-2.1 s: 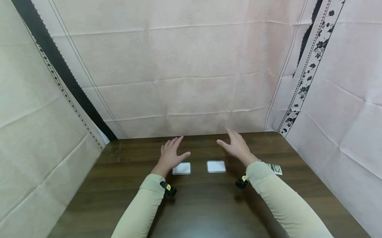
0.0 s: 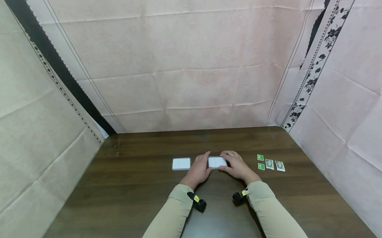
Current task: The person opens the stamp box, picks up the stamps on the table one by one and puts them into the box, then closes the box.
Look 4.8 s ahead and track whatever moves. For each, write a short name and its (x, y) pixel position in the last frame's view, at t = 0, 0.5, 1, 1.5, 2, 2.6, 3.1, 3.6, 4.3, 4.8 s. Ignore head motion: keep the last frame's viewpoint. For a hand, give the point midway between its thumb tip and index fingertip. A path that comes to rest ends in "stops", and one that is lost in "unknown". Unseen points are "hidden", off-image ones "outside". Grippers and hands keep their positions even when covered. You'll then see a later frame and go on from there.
clear plastic box lid: (218, 161) (218, 162) (217, 161) (218, 159) (218, 156) (218, 149) (216, 146) stops
right hand: (217, 161) (218, 161) (218, 160) (219, 159) (220, 157) (220, 149) (217, 147) stops

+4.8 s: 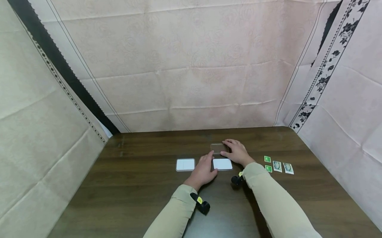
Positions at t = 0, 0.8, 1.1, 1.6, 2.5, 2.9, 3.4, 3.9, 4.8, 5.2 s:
left hand: (214, 160) (210, 158) (193, 158) (178, 160) stops
right hand: (221, 147) (228, 141) (228, 142) (220, 143) (184, 162) stops

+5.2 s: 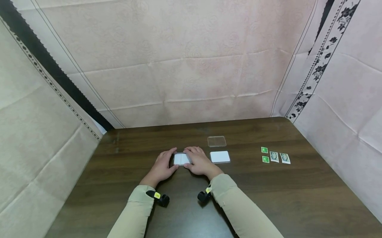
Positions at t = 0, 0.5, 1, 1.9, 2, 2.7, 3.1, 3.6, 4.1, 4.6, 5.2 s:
clear plastic box lid: (183, 158) (183, 158) (182, 158) (185, 148) (186, 148) (185, 144) stops
right hand: (182, 158) (182, 158) (182, 157) (185, 148) (186, 147) (184, 144) (183, 143) (184, 141) (201, 132) (220, 144) (220, 156)

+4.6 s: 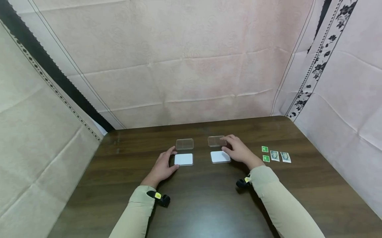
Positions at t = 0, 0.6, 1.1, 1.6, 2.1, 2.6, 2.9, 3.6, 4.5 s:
right hand: (220, 144) (220, 155) (221, 153) (235, 144) (262, 143) (264, 146) (263, 147) (263, 148) (265, 144)

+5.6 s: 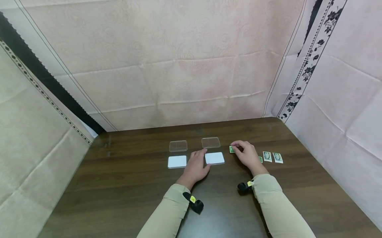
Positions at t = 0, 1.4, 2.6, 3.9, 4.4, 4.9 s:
small green stamp: (232, 149) (208, 157) stops
right hand: (231, 146) (206, 155) (207, 156) (257, 143) (269, 150) (265, 153)

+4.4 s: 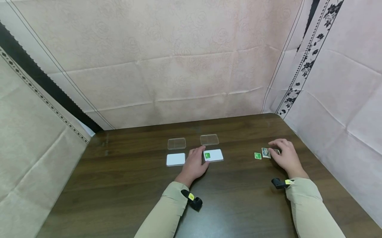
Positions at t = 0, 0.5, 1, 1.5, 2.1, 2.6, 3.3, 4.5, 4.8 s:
white stamp with oval picture: (266, 153) (266, 152) (267, 151) (268, 150) (269, 150) (268, 149) (267, 146) stops

